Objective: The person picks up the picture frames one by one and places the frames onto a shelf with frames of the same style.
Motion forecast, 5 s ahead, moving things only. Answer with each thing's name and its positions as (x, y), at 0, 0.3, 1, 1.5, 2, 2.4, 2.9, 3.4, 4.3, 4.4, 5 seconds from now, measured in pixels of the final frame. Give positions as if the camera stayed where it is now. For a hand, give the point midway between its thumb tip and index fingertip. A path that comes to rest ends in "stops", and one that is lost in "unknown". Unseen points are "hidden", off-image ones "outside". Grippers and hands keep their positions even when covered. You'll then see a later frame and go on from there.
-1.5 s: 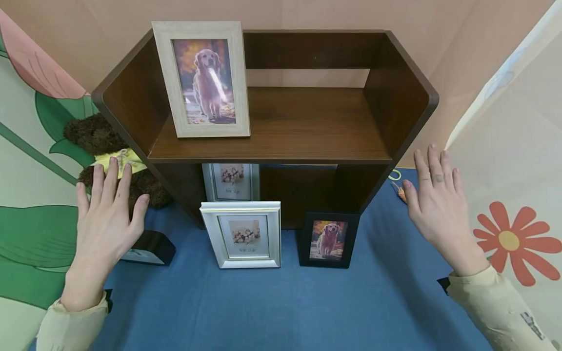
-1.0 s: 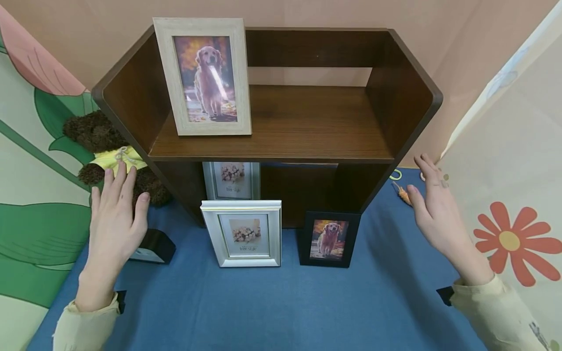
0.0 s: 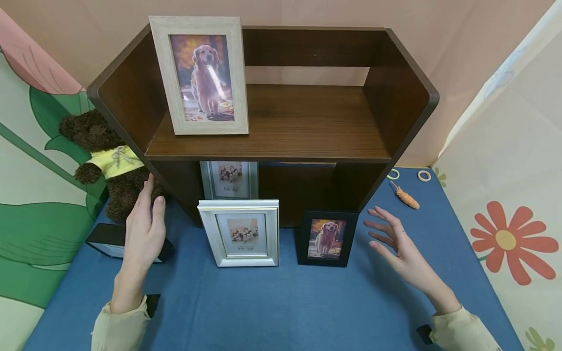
black picture frame with dog photo: (327, 239) (327, 239) (327, 239) (327, 239) (327, 239) (327, 239) (327, 240) (329, 240) (332, 235) (332, 234) (334, 229)
left hand: (153, 185) (156, 184) (162, 181) (167, 182) (170, 184) stops
right hand: (369, 225) (362, 230) (352, 233) (350, 231) (350, 230) (350, 229) (350, 231) (353, 231) (358, 226) (358, 225) (362, 221)

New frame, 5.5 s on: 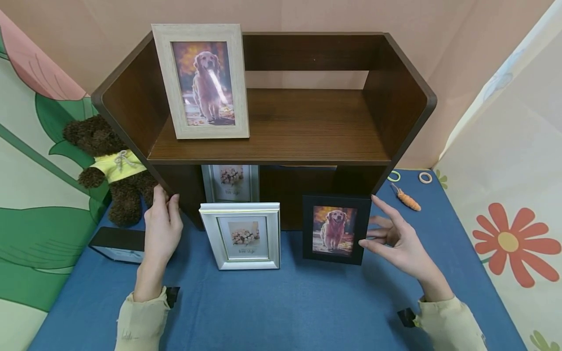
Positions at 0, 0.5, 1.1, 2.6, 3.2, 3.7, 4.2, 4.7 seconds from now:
black picture frame with dog photo: (335, 229) (334, 227) (336, 220) (338, 202) (341, 194) (344, 185) (345, 167) (342, 142)
right hand: (364, 221) (365, 218) (368, 213) (376, 193) (382, 186) (386, 178) (388, 160) (387, 135)

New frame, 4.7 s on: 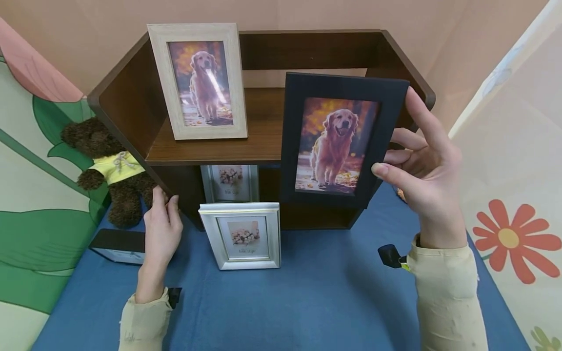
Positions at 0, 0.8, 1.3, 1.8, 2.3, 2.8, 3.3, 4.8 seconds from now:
black picture frame with dog photo: (340, 141) (329, 110) (324, 94) (319, 85) (315, 79) (314, 79) (312, 81) (310, 81)
right hand: (385, 133) (378, 102) (370, 88) (363, 76) (354, 67) (351, 66) (347, 68) (345, 72)

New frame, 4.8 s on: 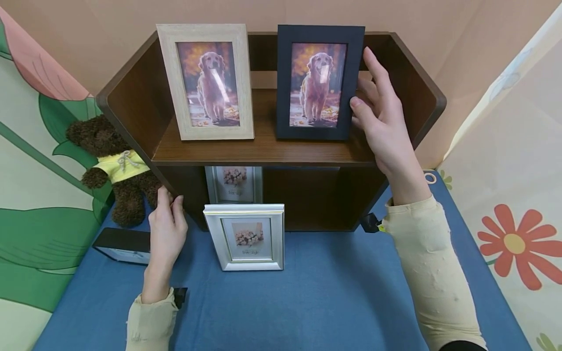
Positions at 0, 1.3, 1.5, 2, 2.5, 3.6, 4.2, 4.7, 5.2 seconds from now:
right hand: (354, 74) (367, 141) (362, 157) (333, 200) (309, 219) (283, 244) (277, 243) (276, 241) (276, 239)

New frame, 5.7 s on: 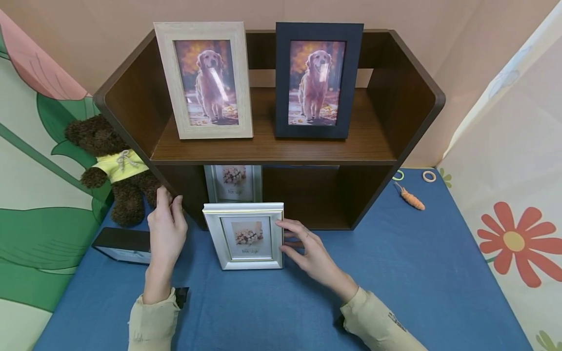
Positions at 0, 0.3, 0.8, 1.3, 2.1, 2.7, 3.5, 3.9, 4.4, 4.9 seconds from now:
shiny silver picture frame with flower print: (247, 236) (247, 236) (249, 236) (255, 234) (273, 221) (288, 208) (301, 196) (301, 191) (301, 186) (301, 183)
right hand: (275, 236) (275, 236) (277, 237) (285, 233) (303, 220) (317, 206) (326, 190) (326, 186) (327, 182) (326, 180)

